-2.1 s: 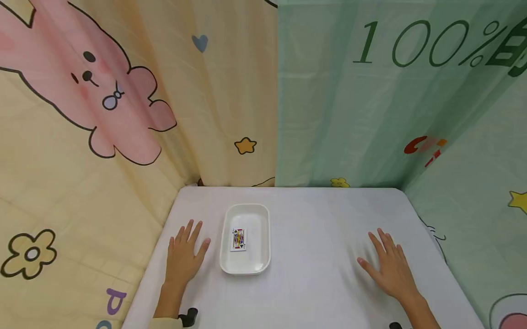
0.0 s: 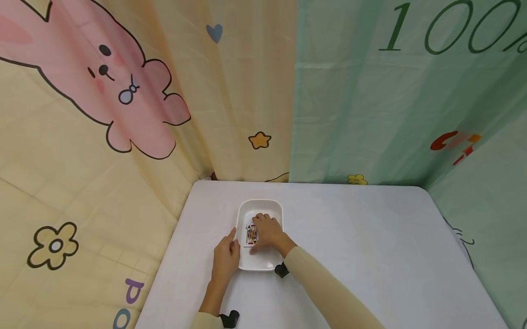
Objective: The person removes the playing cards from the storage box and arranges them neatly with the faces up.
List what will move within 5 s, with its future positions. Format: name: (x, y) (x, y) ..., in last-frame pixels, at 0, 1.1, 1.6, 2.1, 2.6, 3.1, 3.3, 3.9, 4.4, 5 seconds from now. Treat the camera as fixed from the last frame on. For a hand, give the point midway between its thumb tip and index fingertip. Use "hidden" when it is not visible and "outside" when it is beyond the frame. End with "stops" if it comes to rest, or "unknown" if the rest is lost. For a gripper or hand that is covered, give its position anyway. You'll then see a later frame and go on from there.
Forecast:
king of spades playing card: (252, 236) (254, 225) (282, 216) (304, 220) (300, 227) stops
right hand: (249, 236) (253, 227) (280, 219) (302, 222) (299, 228) (299, 229) (299, 229) (302, 221) (282, 207) (251, 220)

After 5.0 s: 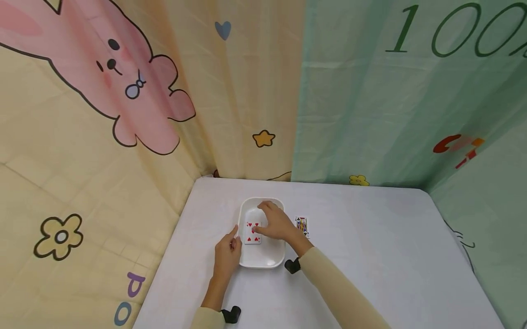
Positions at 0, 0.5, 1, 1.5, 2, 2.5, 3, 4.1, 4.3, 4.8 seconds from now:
five of hearts playing card: (253, 232) (253, 232) (253, 232) (253, 230) (273, 217) (310, 208) (323, 223) (320, 228) stops
right hand: (254, 218) (251, 234) (252, 235) (253, 232) (273, 219) (311, 211) (323, 225) stops

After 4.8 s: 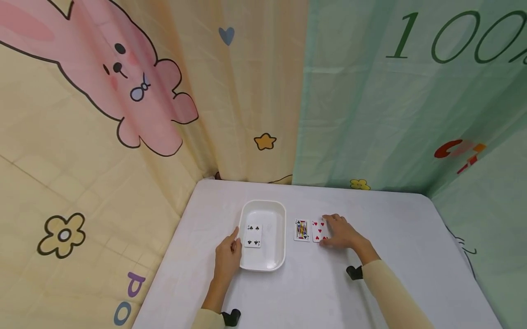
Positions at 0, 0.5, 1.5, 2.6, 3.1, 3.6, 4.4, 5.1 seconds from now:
four of clubs playing card: (253, 236) (253, 236) (253, 236) (253, 237) (254, 234) (267, 224) (332, 223) (339, 232)
right hand: (320, 230) (311, 220) (258, 223) (249, 238) (250, 236) (263, 225) (329, 225) (337, 234)

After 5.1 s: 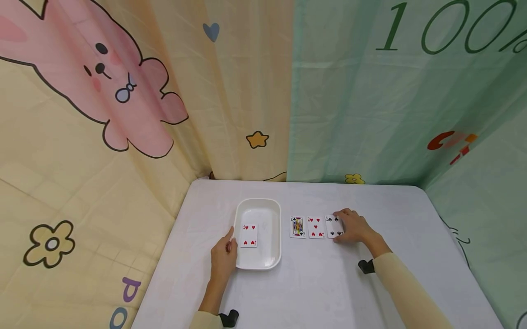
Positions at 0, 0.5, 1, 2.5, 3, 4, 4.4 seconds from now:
right hand: (333, 228) (332, 228) (332, 225) (250, 223) (246, 233) stops

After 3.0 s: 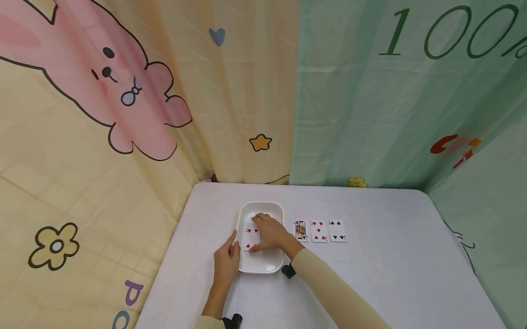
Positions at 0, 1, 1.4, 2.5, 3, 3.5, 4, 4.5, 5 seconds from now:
four of hearts playing card: (252, 239) (251, 238) (253, 236) (326, 219) (358, 229) (360, 232) (357, 231) stops
right hand: (248, 236) (246, 240) (248, 238) (325, 221) (357, 231) (360, 235) (355, 233) (355, 232) (339, 219)

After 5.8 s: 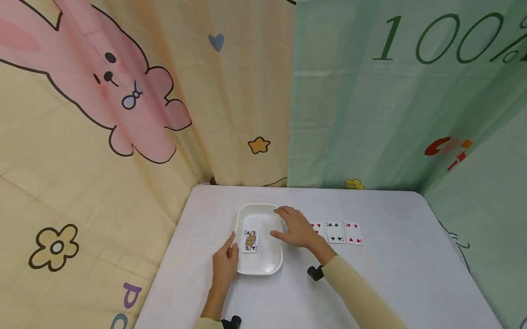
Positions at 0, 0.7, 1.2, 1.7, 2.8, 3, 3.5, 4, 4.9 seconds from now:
black queen playing card: (250, 240) (250, 240) (250, 240) (250, 241) (255, 233) (266, 224) (321, 217) (362, 228) (374, 233)
right hand: (271, 222) (247, 235) (244, 242) (243, 243) (250, 233) (261, 227) (316, 219) (359, 230) (372, 236)

